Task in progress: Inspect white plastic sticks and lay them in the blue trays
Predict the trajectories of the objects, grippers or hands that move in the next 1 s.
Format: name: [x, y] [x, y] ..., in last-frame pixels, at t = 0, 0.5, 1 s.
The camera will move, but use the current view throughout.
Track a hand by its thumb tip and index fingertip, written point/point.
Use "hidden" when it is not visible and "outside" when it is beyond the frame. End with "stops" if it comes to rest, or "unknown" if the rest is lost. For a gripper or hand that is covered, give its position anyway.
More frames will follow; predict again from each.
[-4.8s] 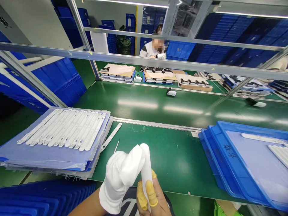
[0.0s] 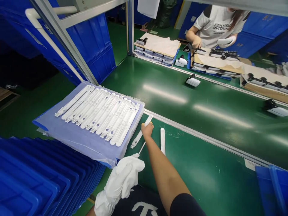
white plastic stick: [142, 131] outside outside
white wiping cloth: [130, 177] [142, 175] hidden
left hand: [131, 162]/[136, 157] [153, 171]/[155, 166] unknown
right hand: [143, 120]/[146, 119] [196, 180]/[176, 167] outside

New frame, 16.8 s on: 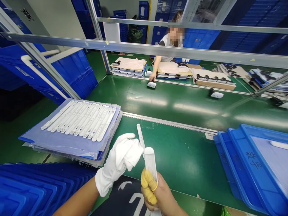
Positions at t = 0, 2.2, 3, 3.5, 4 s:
white plastic stick: [152, 179] [155, 174] [158, 180] [157, 174] [160, 179]
white wiping cloth: [130, 154] [147, 149] [141, 148] [151, 146] [143, 146]
left hand: [132, 143]/[136, 139] [156, 151]/[154, 144] [143, 138]/[146, 140] [156, 144]/[155, 140] [147, 135]/[149, 132]
right hand: [148, 167]/[143, 182] [145, 163]/[142, 171] [153, 164]/[148, 173] [148, 163]/[145, 169] [155, 157]/[152, 167]

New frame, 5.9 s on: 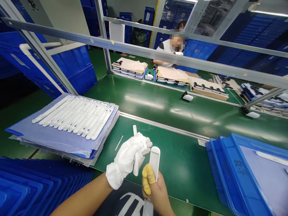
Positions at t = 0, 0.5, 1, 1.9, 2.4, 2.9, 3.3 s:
white wiping cloth: [140, 152] [145, 151] [139, 154] [140, 151] [141, 151] [138, 153] [147, 146]
left hand: [145, 143]/[145, 140] [154, 151]/[153, 147] [141, 139]/[143, 138] [145, 140]/[145, 143] [153, 148]/[147, 148] [141, 139]/[143, 139] [153, 148]/[155, 145]
right hand: [149, 163]/[144, 174] [145, 163]/[140, 174] [149, 163]/[143, 175] [148, 162]/[144, 176] [143, 168]/[140, 180] [153, 162]/[146, 173] [146, 162]/[143, 174]

